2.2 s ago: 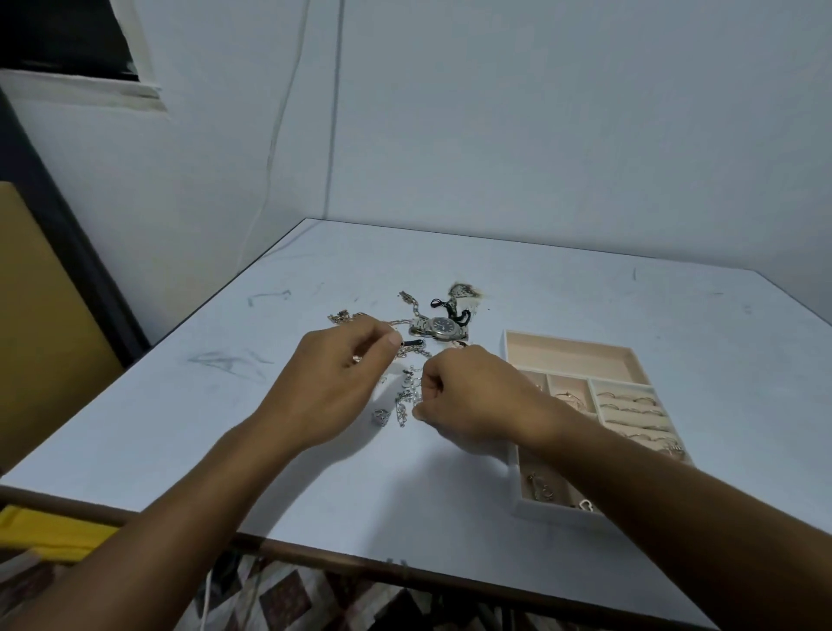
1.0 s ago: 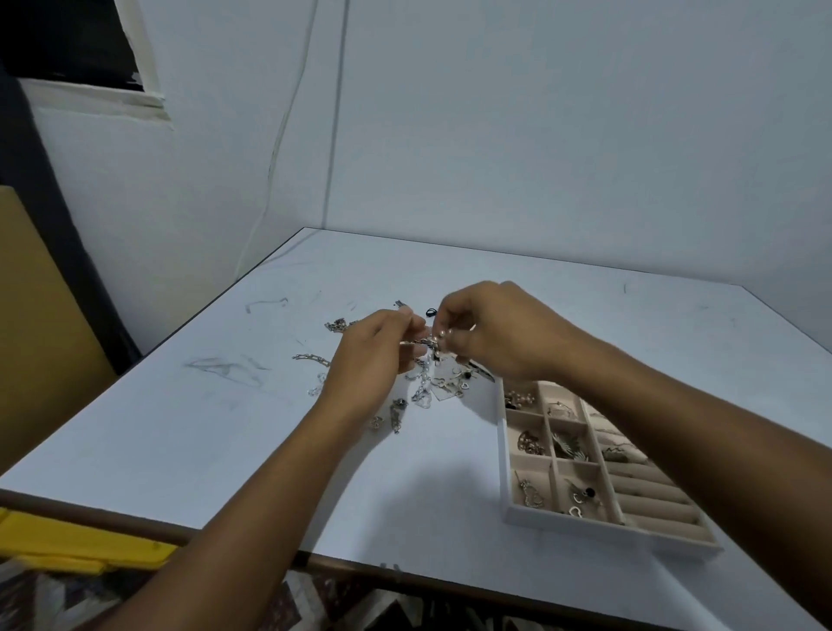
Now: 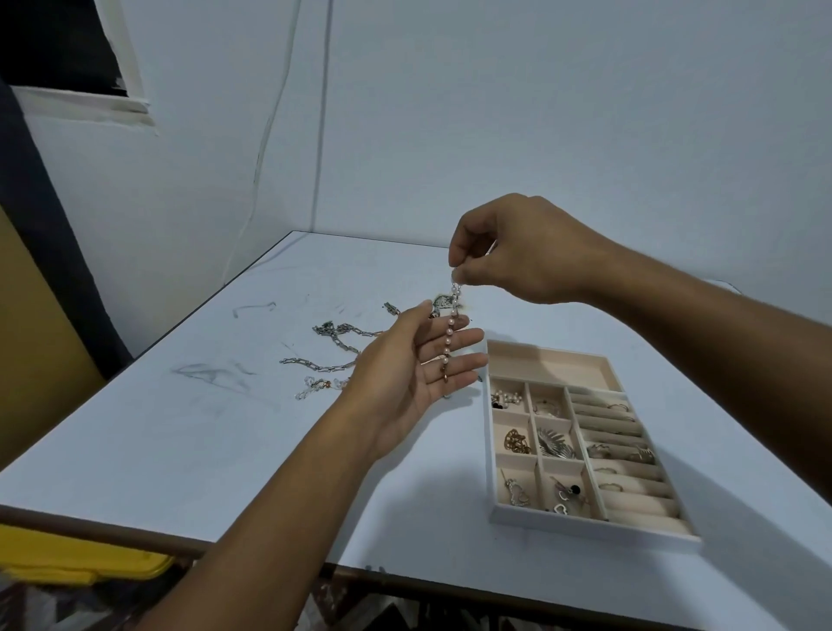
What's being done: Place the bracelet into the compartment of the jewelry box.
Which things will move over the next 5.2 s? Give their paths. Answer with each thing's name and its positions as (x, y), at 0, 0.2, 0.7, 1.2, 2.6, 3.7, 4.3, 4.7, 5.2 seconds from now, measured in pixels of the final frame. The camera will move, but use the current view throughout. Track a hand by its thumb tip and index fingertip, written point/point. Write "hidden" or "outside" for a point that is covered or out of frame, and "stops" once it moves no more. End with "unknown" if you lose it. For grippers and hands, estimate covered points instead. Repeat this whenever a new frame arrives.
pearl bracelet with black charm: (451, 328) (464, 323) (481, 354) (500, 352) (509, 401) stops
short silver link bracelet: hidden hidden hidden hidden hidden (413, 398) (417, 382) (476, 377) (511, 424)
left hand: (430, 306)/(466, 324) (432, 303)/(464, 320) (462, 317)/(501, 338) (486, 322)/(518, 352) (485, 314)/(506, 343) (386, 357)/(394, 355) (401, 363)/(415, 358) (440, 347)/(458, 348) (482, 372)/(498, 380)
right hand: (452, 271)/(451, 267) (461, 273)/(456, 276) (484, 295)/(479, 300) (511, 300)/(502, 308) (534, 357)/(526, 361) (442, 387)/(427, 390) (431, 390)/(432, 387) (481, 360)/(472, 366) (519, 404)/(514, 407)

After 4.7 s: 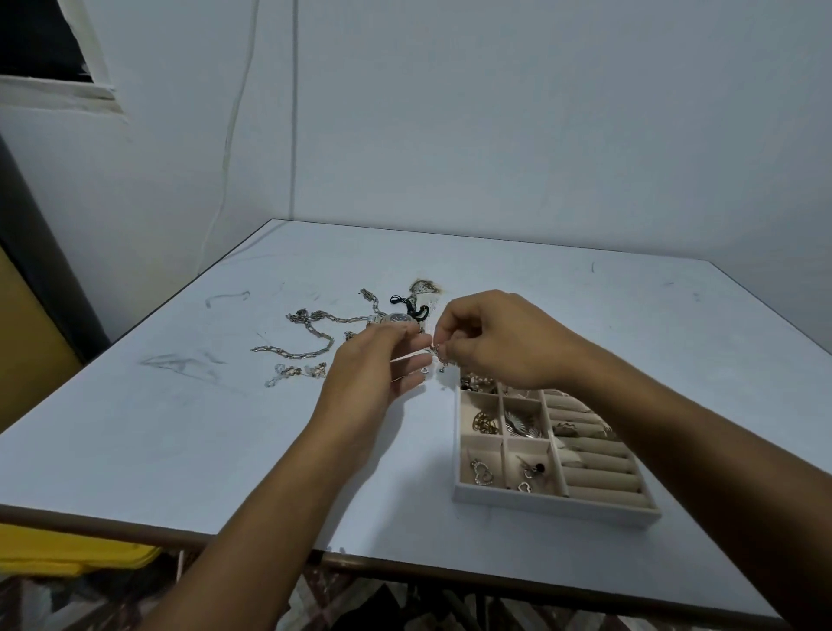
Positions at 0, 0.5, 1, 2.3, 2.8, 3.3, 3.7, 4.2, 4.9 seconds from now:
short silver link bracelet: (441, 359) (472, 405) (479, 453) (481, 474) stops
small silver openwork jewelry piece: hidden hidden hidden (399, 371) (420, 340) (447, 345) (454, 351) (461, 393) (483, 474)
left hand: (404, 330)/(423, 331) (443, 354)/(460, 362) (450, 406)/(463, 402) (354, 327)/(367, 329) (381, 334)/(387, 326) (432, 327)/(449, 331) (436, 332)/(460, 345) (444, 370)/(475, 393) (446, 413)/(463, 417)
right hand: (446, 342)/(436, 349) (479, 384)/(473, 388) (493, 447)/(488, 452) (395, 362)/(399, 356) (434, 331)/(420, 332) (452, 333)/(450, 335) (471, 331)/(457, 337) (477, 385)/(473, 387) (491, 413)/(487, 414)

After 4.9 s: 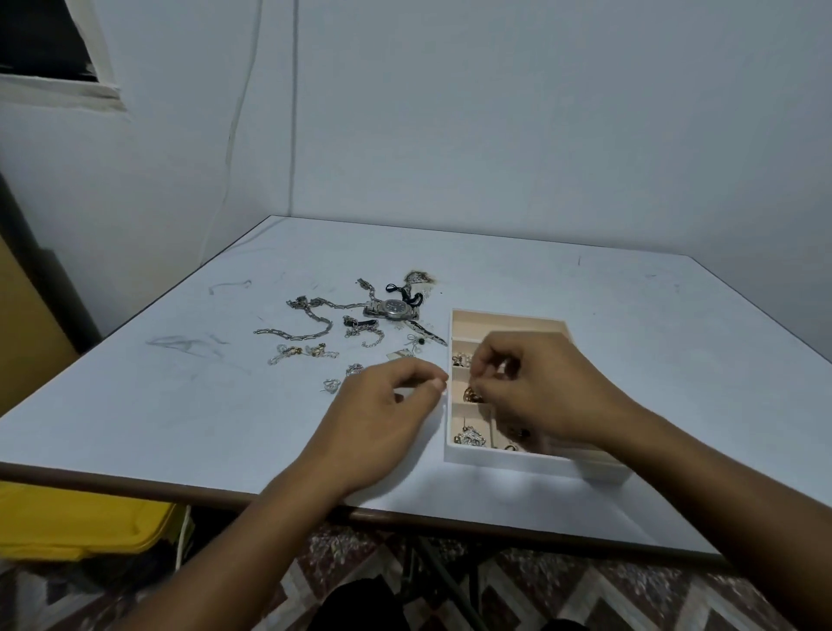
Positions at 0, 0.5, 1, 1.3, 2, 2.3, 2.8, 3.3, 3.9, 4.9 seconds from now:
silver bracelet with round black charm: (416, 342) (415, 345) (414, 348) (414, 349) (413, 315) (413, 315) (426, 321) (483, 341) (530, 387) (519, 422)
left hand: (438, 379)/(454, 383) (389, 322)/(400, 318) (395, 315)/(409, 311) (392, 319)/(405, 314) (386, 295)/(406, 302) (393, 291)/(422, 304) (413, 288)/(445, 308) (466, 303)/(495, 332) (521, 335)/(550, 380) (526, 354)/(541, 379)
right hand: (480, 381)/(476, 381) (413, 340)/(420, 337) (425, 348)/(423, 337) (429, 343)/(419, 340) (421, 295)/(420, 299) (421, 290)/(418, 295) (437, 289)/(431, 292) (500, 314)/(498, 317) (549, 367)/(549, 369) (546, 411)/(554, 413)

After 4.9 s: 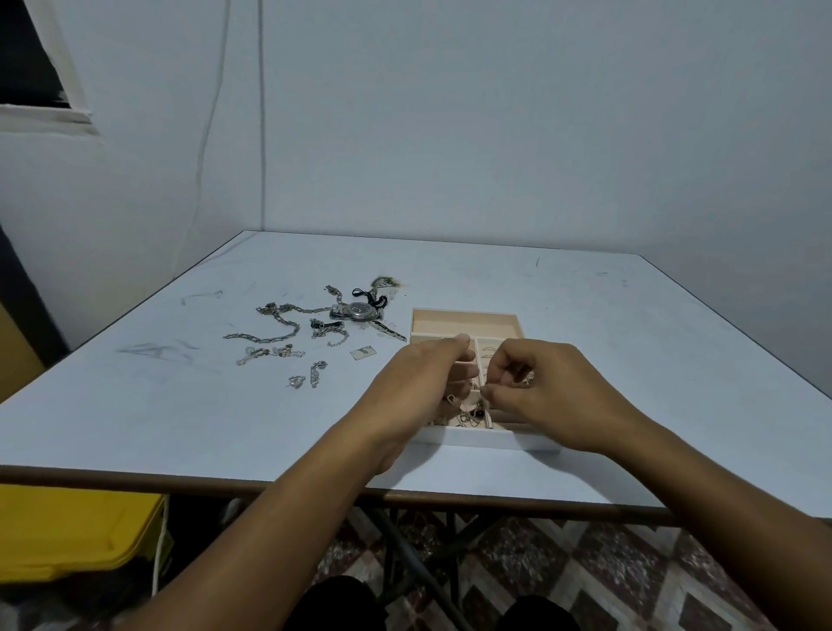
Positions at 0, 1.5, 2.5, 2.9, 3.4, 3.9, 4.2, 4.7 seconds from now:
thin silver chain with ornament: (317, 372) (317, 372) (312, 353) (313, 313) (328, 299) (367, 327) (408, 351) (443, 381)
left hand: (464, 337)/(481, 361) (267, 352)/(278, 349) (280, 294)/(311, 306) (304, 294)/(340, 310) (325, 300)/(358, 310) (363, 308)/(391, 308) (402, 314)/(436, 326) (435, 329)/(465, 350)
right hand: (486, 389)/(493, 390) (319, 361)/(310, 356) (320, 298)/(306, 306) (319, 248)/(306, 254) (338, 228)/(325, 234) (379, 271)/(366, 275) (422, 292)/(410, 296) (469, 363)/(453, 362)

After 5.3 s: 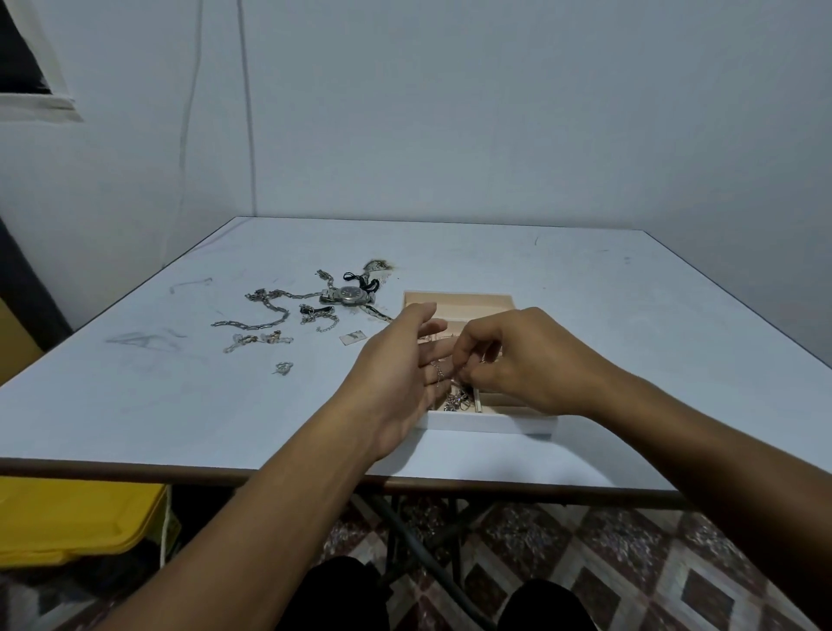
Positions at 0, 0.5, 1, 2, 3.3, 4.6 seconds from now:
thin silver chain with ornament: (447, 373) (459, 386) (450, 401) stops
small silver heart-shaped piece: (282, 368) (282, 368) (282, 366) (282, 363) (394, 344) hidden
left hand: (437, 306)/(454, 325) (443, 286)/(465, 304) (302, 288)/(319, 292) (239, 343)/(247, 329) (357, 318)/(384, 328) (277, 336)/(291, 336)
right hand: (465, 371)/(453, 372) (474, 364)/(460, 371) (445, 374)/(419, 376) (280, 357)/(294, 360) (403, 341)/(402, 349) (320, 323)/(332, 319)

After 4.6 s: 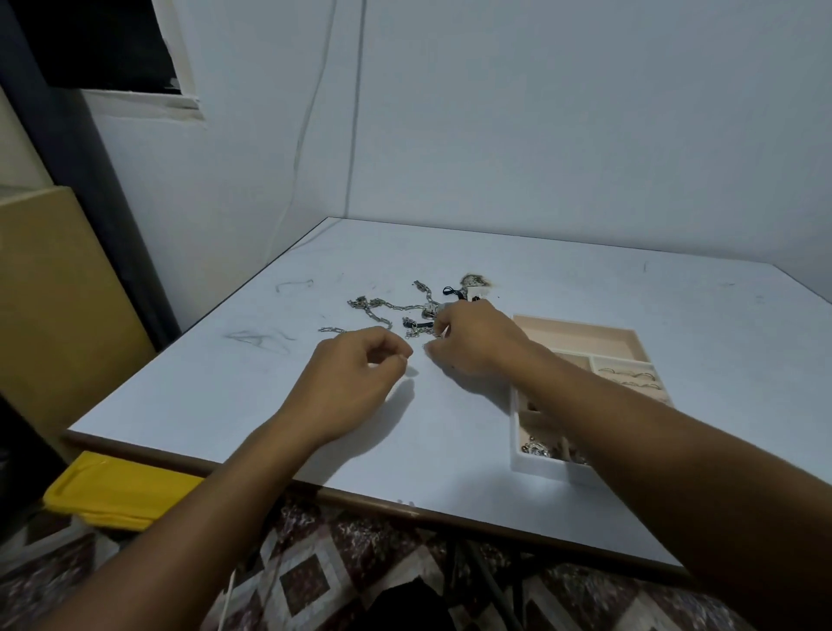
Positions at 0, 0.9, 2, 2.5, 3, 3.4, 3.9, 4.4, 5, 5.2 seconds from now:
chain bracelet with black bar: (419, 327) (419, 327) (473, 282) (494, 256) (469, 290) (483, 340) (516, 342) (524, 357) (525, 376) (530, 385)
left hand: (400, 356)/(414, 357) (390, 316)/(418, 295) (485, 319)/(492, 312) (474, 301)/(509, 325) (453, 303)/(489, 319) (452, 306)/(487, 319) (487, 293)/(521, 316) (499, 302)/(537, 335) (519, 313)/(546, 345) (525, 318)/(560, 354)
right hand: (429, 341)/(438, 337) (457, 289)/(452, 299) (502, 177)/(490, 182) (522, 150)/(515, 150) (510, 202)/(505, 204) (538, 314)/(535, 318) (539, 300)/(523, 306) (517, 308)/(503, 305) (530, 340)/(532, 341) (533, 358)/(540, 357)

